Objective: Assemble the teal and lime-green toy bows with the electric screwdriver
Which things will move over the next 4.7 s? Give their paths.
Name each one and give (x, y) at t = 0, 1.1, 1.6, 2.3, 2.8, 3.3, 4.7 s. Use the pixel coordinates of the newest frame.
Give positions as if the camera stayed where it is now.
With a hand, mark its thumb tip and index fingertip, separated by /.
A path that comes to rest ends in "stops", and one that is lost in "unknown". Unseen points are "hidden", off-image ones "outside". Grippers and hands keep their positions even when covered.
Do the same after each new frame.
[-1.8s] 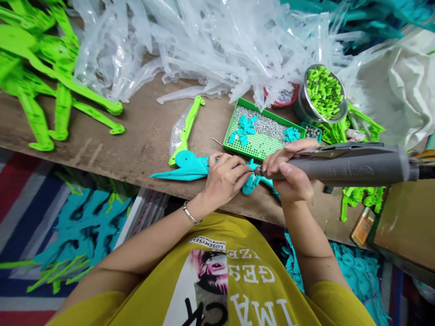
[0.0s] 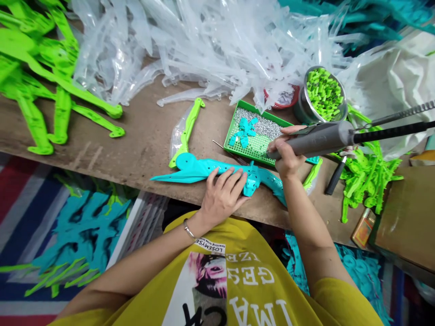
gray electric screwdriver: (316, 139) hidden (315, 144) (291, 157) (278, 145) (305, 138) hidden
teal and lime-green toy bow: (251, 177) (251, 178) (251, 174) (242, 174) (241, 174) (251, 175) (244, 173)
left hand: (249, 195)/(249, 175) (248, 194)/(250, 175) (244, 197)/(256, 184) (245, 195)/(254, 188) (246, 195)/(254, 186) (245, 195)/(255, 184) (245, 196)/(254, 188)

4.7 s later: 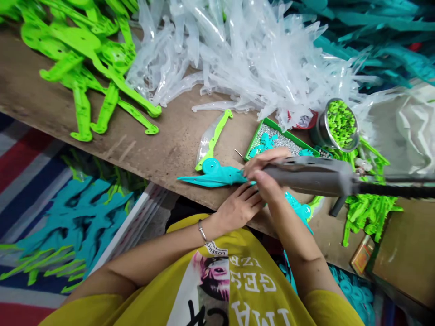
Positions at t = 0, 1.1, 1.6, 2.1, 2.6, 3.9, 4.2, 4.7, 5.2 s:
gray electric screwdriver: hidden (345, 165) (260, 148) (255, 146) (287, 158) hidden (224, 137) (344, 163) (348, 171)
teal and lime-green toy bow: (260, 184) (263, 184) (254, 181) (253, 181) (242, 182) (250, 180) (253, 178) (266, 190) (271, 190)
left hand: (259, 206)/(268, 200) (259, 206)/(269, 199) (258, 207)/(266, 201) (258, 206)/(266, 201) (219, 173)/(208, 168) (230, 187)/(237, 183) (230, 189)/(239, 183) (229, 188)/(240, 177) (261, 204)/(284, 197)

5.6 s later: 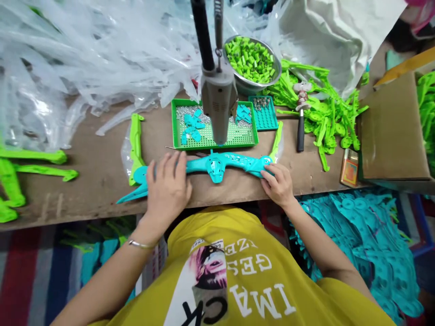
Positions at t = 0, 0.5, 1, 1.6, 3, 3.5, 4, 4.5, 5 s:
teal and lime-green toy bow: (216, 166) (215, 163) (213, 165) (219, 175) (216, 186) (222, 191) (220, 213) (221, 219) (221, 218)
small hammer with cloth-wrapped head: (301, 115) (301, 115) (301, 115) (301, 115) (301, 115) (330, 112) (315, 200) (312, 219) (312, 192)
left hand: (189, 180)/(187, 152) (140, 184)/(141, 165) (130, 188)/(135, 174) (196, 181)/(195, 176) (230, 194)/(227, 173) (232, 211)/(232, 172) (222, 226)/(235, 198) (223, 230)/(236, 202) (225, 230)/(239, 202)
right hand: (264, 178)/(260, 175) (277, 176)/(274, 172) (275, 179)/(276, 177) (283, 173)/(290, 169) (295, 129)/(306, 124) (317, 125)/(326, 125) (314, 211)/(309, 207) (309, 228)/(304, 214) (309, 202)/(305, 197)

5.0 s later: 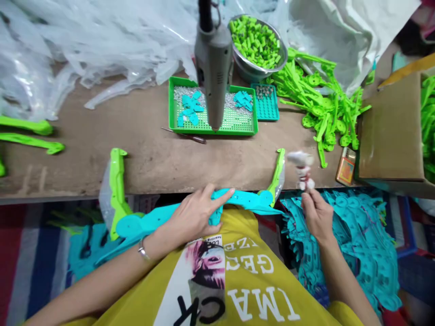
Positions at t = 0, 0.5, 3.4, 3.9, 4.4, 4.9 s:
teal and lime-green toy bow: (214, 205) (234, 205) (184, 165) (185, 158) stops
small hammer with cloth-wrapped head: (308, 186) (247, 167) (308, 110) stops
left hand: (217, 217)/(233, 191) (236, 224)/(249, 199) (196, 177)/(215, 177) (191, 164)/(210, 165) (261, 167)/(259, 165) (254, 170)/(260, 149)
right hand: (304, 195)/(300, 190) (243, 181)/(239, 171) (279, 157)/(276, 145) (264, 172)/(270, 159) (263, 173)/(268, 164) (263, 168)/(272, 160)

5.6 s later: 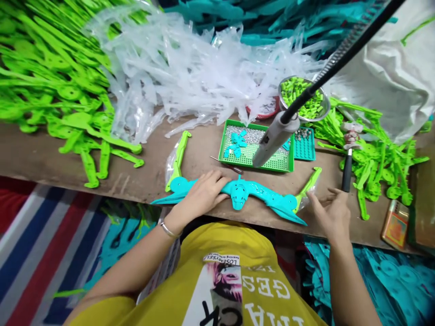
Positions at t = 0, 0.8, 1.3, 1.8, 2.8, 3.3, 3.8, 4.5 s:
teal and lime-green toy bow: (239, 192) (240, 191) (230, 188) (245, 186) (241, 196) (254, 187) (250, 193) (250, 191)
left hand: (228, 193)/(231, 179) (261, 235)/(264, 228) (297, 216)/(294, 219) (295, 232)/(293, 227) (176, 197)/(194, 194) (199, 192)/(205, 191) (192, 188)/(213, 195) (202, 203)/(213, 205)
right hand: (307, 193)/(327, 189) (300, 188)/(300, 191) (304, 194)/(306, 201) (304, 188)/(306, 195) (189, 193)/(183, 177) (155, 191)/(164, 176) (232, 158)/(222, 138) (235, 151)/(232, 139)

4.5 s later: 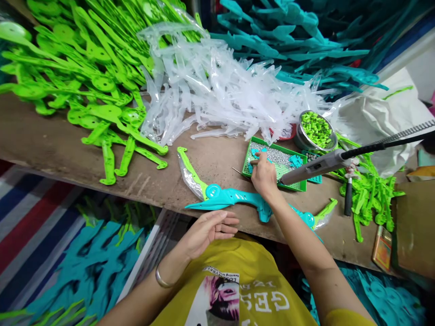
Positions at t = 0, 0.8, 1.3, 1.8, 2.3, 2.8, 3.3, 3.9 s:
teal and lime-green toy bow: (262, 205) (262, 205) (262, 205) (263, 204) (263, 205) (262, 205) (263, 204) (271, 193)
small teal plastic cover piece: hidden hidden (302, 205) (294, 216) (293, 214) (292, 212) hidden hidden
left hand: (229, 212)/(235, 216) (237, 221)/(239, 224) (251, 216)/(255, 208) (246, 202)/(250, 191) (247, 201)/(250, 191) (246, 201)/(249, 191) (229, 207)/(241, 188) (223, 188)/(224, 179)
right hand: (258, 166)/(254, 155) (255, 158)/(251, 151) (296, 201)/(287, 198) (297, 208)/(294, 207) (297, 205)/(296, 207) (295, 205)/(292, 207) (295, 221)/(299, 210) (321, 221)/(319, 216)

